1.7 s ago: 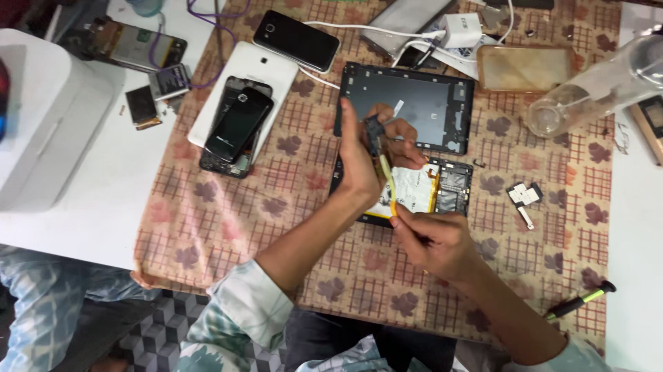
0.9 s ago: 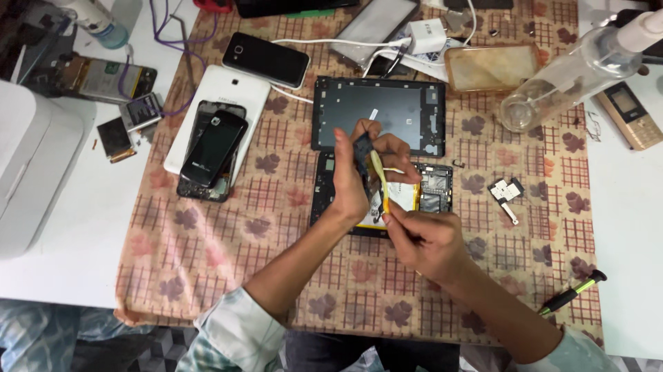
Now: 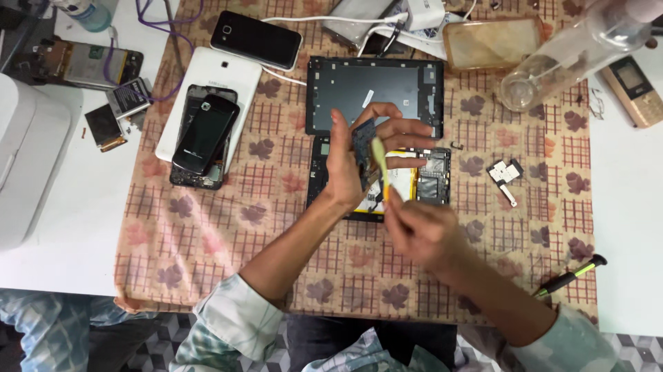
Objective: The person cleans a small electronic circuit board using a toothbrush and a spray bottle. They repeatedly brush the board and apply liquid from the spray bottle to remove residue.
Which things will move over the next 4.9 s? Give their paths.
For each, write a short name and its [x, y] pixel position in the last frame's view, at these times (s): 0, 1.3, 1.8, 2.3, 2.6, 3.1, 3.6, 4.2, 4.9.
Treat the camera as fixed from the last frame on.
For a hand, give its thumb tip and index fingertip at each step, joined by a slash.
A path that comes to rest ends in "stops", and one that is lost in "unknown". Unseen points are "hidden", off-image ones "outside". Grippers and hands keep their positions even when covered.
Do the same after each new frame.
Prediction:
small blue circuit board: [366, 153] [356, 158] [345, 143] [357, 153] [351, 154] [356, 156] [352, 149] [393, 162] [395, 150]
yellow and orange toothbrush: [385, 184] [400, 168] [388, 179] [385, 181] [373, 196] [397, 178] [397, 182] [423, 160] [433, 151]
left hand: [332, 113]/[401, 122] [349, 139]/[407, 103] [341, 135]/[373, 114] [343, 138]/[363, 129] [346, 112]/[362, 128] [347, 94]/[371, 141] [334, 93]/[370, 128] [378, 117]/[398, 75] outside
right hand: [387, 204]/[386, 191] [410, 189]/[406, 171] [397, 199]/[393, 185] [392, 202]/[392, 186] [387, 209]/[382, 200] [413, 190]/[404, 176] [414, 191]/[409, 186] [408, 182]/[408, 178] [423, 170]/[416, 168]

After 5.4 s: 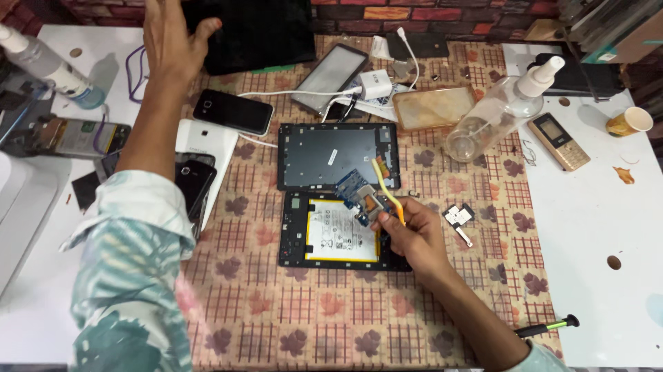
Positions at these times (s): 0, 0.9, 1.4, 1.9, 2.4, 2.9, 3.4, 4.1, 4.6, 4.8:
small blue circuit board: [360, 198] [361, 197] [353, 205] [367, 192] [344, 192] [325, 191] [319, 192] [337, 203] [341, 210] [345, 211]
yellow and orange toothbrush: [392, 197] [394, 200] [380, 205] [395, 198] [377, 206] [355, 226] [342, 234] [355, 221] [354, 218] [366, 203]
left hand: [214, 19]/outside [359, 209]/[365, 190] [275, 101]/[239, 60] [278, 105]/[278, 94] [328, 165]/[361, 170] [281, 160]/[329, 180] [288, 161]/[320, 182] [314, 169]/[347, 178] [317, 174]/[361, 179] [314, 173]/[362, 179]
right hand: [383, 215]/[378, 212] [384, 217]/[374, 214] [373, 224]/[368, 223] [386, 213]/[377, 214] [385, 212]/[369, 217] [367, 243]/[354, 226] [358, 260]/[343, 236] [371, 247]/[353, 228] [369, 243]/[352, 218] [377, 232]/[363, 203]

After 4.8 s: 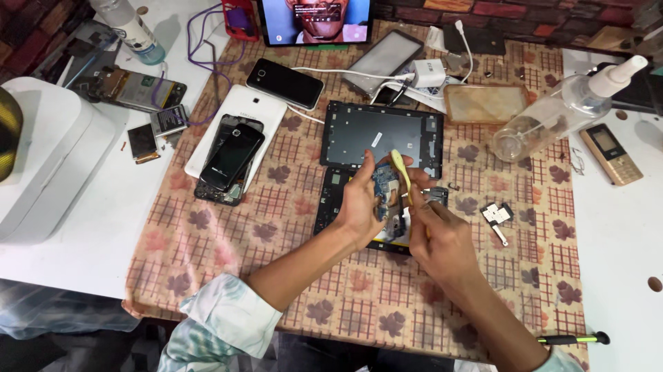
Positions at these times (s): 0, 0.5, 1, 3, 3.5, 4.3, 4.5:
small blue circuit board: [387, 193] [398, 187] [395, 188] [393, 192] [373, 188] [387, 198] [389, 196]
yellow and orange toothbrush: [409, 189] [432, 188] [429, 187] [429, 190] [422, 193] [402, 195] [399, 200]
left hand: [362, 151]/[409, 164] [378, 131]/[378, 100] [287, 22]/outside unknown
right hand: [415, 219]/[407, 188] [404, 207]/[413, 192] [405, 211]/[412, 195] [407, 211]/[410, 196] [415, 202]/[407, 205] [407, 208]/[413, 217] [404, 213]/[411, 221]

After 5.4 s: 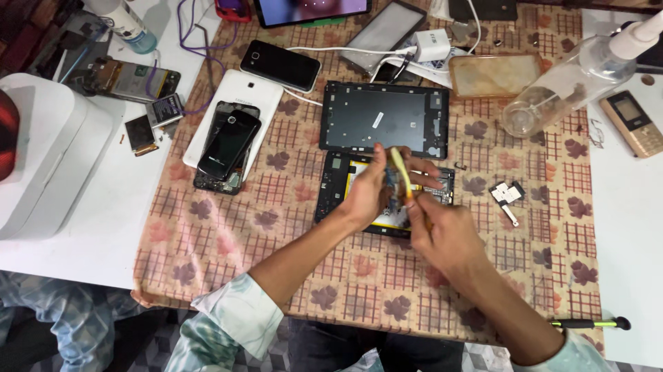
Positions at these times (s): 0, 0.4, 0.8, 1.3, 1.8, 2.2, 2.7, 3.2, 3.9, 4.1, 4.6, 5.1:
small blue circuit board: [393, 184] [387, 181] [389, 185] [388, 187] [380, 185] [381, 183] [382, 188] [388, 189] [373, 182] [385, 187] [370, 185] [373, 187]
yellow and orange toothbrush: [408, 189] [399, 198] [401, 194] [397, 199] [414, 192] [398, 207] [406, 198] [418, 182] [405, 198] [418, 185] [393, 210] [402, 201]
left hand: [373, 142]/[415, 159] [362, 137]/[408, 156] [355, 135]/[414, 162] [351, 135]/[407, 170] [334, 132]/[394, 159] [334, 131]/[395, 157] [338, 133]/[413, 151] [359, 140]/[419, 168] [336, 129]/[409, 147] [349, 132]/[420, 158] [326, 128]/[393, 155] [327, 129]/[388, 158]
right hand: [413, 206]/[415, 217] [405, 209]/[411, 217] [404, 208]/[409, 215] [405, 208]/[409, 216] [413, 206]/[420, 215] [408, 212]/[416, 219] [410, 208]/[416, 214] [417, 200]/[425, 208] [409, 208]/[417, 216] [418, 201]/[425, 211] [401, 215]/[407, 223] [402, 213]/[413, 224]

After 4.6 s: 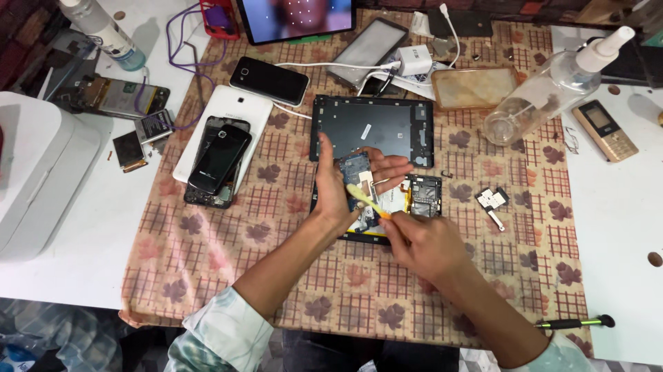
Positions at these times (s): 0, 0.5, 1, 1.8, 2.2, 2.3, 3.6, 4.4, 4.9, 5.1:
small blue circuit board: [358, 188] [362, 190] [341, 177] stops
left hand: [314, 134]/[380, 159] [315, 134]/[376, 162] [298, 131]/[349, 149] [311, 136]/[352, 157] [309, 134]/[351, 158] [307, 134]/[350, 157] stops
right hand: [390, 217]/[397, 225] [391, 215]/[402, 225] [383, 226]/[389, 231] [380, 233]/[380, 226] stops

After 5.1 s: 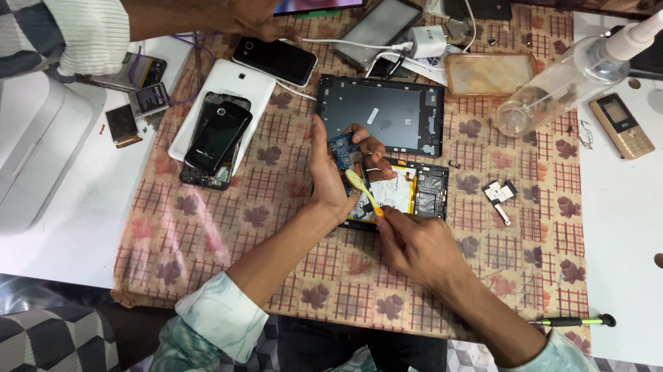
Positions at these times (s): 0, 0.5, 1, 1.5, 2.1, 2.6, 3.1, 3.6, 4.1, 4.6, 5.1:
small blue circuit board: [349, 163] [349, 163] [347, 163] [347, 164] [348, 163] [347, 163] [347, 163] [346, 165] [347, 163] [365, 177] [354, 169]
yellow and orange toothbrush: [377, 208] [377, 207] [376, 208] [377, 208] [376, 208] [376, 208] [376, 208] [375, 209] [377, 210] [390, 193] [373, 209]
left hand: [306, 118]/[354, 145] [305, 118]/[353, 145] [305, 119]/[352, 145] [305, 119]/[353, 146] [305, 119]/[353, 145] [304, 118]/[352, 144] [306, 118]/[353, 145] [307, 118]/[353, 146] [309, 120]/[354, 147] [329, 122]/[382, 155] [315, 122]/[372, 150]

